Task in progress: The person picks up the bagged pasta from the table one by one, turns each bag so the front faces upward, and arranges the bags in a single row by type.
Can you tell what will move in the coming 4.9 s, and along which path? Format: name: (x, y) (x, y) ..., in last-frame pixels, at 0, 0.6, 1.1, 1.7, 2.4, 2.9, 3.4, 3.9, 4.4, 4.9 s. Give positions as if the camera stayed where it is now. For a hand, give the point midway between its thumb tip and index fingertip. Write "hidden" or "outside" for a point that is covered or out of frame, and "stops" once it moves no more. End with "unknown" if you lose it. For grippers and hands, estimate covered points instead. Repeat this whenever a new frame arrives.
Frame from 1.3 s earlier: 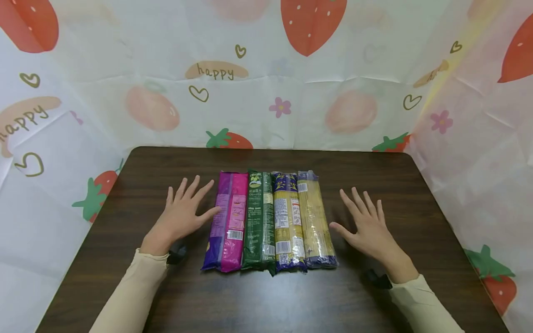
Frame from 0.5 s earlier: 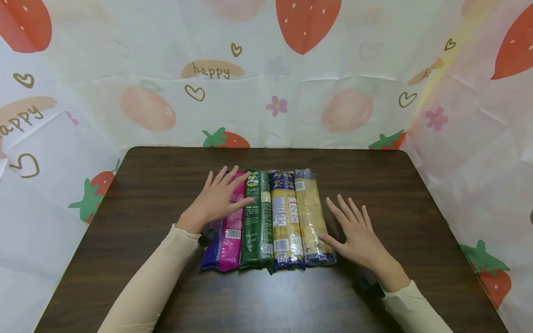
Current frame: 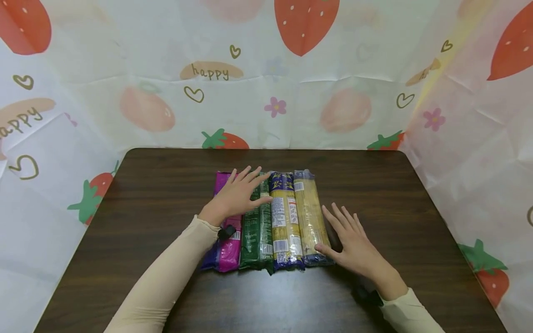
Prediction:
clear La Sicilia spaghetti bag with blue label: (311, 217) (311, 217) (311, 217) (311, 217) (311, 217) (312, 217) (312, 215) (311, 210) (307, 209) (306, 204)
left hand: (268, 185) (285, 184) (294, 182) (297, 180) (298, 182) (296, 181) (292, 178) (291, 173) (283, 175) (277, 169)

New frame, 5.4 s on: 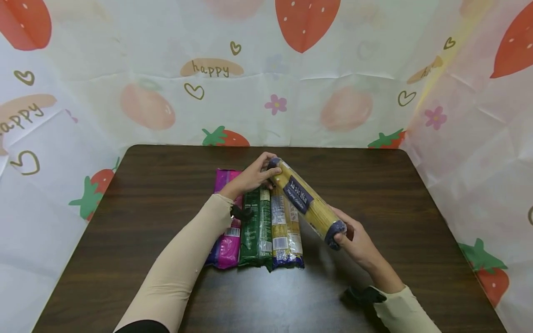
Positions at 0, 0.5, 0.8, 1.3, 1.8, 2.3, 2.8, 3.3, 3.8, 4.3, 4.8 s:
clear La Sicilia spaghetti bag with blue label: (306, 200) (301, 204) (301, 202) (300, 202) (302, 198) (304, 196) (306, 194) (311, 194) (319, 194) (322, 193) (324, 194)
left hand: (275, 165) (275, 164) (274, 163) (274, 162) (273, 157) (276, 158) (279, 157) (288, 158) (297, 162) (303, 166) (306, 168)
right hand: (321, 213) (309, 224) (309, 224) (310, 224) (312, 220) (312, 218) (313, 217) (317, 217) (322, 214) stops

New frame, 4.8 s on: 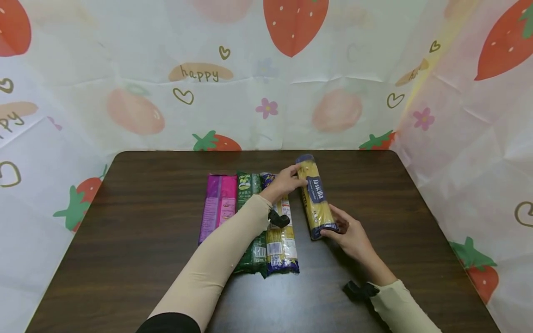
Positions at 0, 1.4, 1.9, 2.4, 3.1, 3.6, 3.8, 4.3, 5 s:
yellow spaghetti bag with patterned blue ends: (281, 223) (281, 223) (281, 223) (281, 223) (279, 223) (281, 224) (283, 223) (283, 216) (284, 211)
left hand: (298, 171) (274, 177) (272, 180) (272, 181) (272, 182) (273, 183) (274, 180) (269, 167) (265, 171)
right hand: (318, 213) (294, 228) (276, 242) (277, 242) (277, 241) (280, 242) (282, 241) (288, 237) (290, 233)

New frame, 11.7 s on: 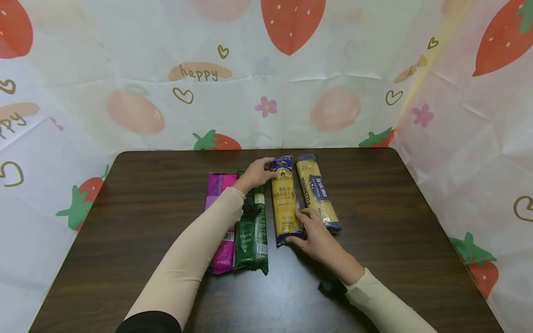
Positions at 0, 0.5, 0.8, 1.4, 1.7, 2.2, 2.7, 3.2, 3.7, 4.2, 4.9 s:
green pasta bag with red front label: (252, 222) (252, 222) (252, 222) (252, 222) (252, 222) (252, 222) (250, 222) (252, 220) (258, 215) (260, 217) (262, 213)
left hand: (273, 166) (260, 168) (251, 169) (248, 177) (247, 177) (247, 180) (249, 181) (250, 179) (251, 173) (249, 174) (241, 172)
right hand: (286, 219) (278, 223) (269, 227) (252, 241) (250, 241) (247, 242) (247, 241) (251, 238) (258, 236) (263, 237) (268, 234)

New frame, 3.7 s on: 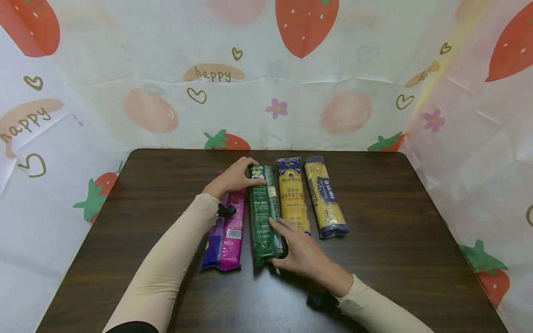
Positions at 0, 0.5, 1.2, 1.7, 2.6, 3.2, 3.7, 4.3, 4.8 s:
green pasta bag with red front label: (266, 215) (268, 216) (270, 213) (270, 209) (270, 204) stops
left hand: (259, 173) (258, 174) (250, 172) (251, 168) (251, 168) (252, 166) (253, 165) (250, 166) (248, 167)
right hand: (266, 235) (271, 236) (275, 233) (275, 230) (275, 225) (277, 221) stops

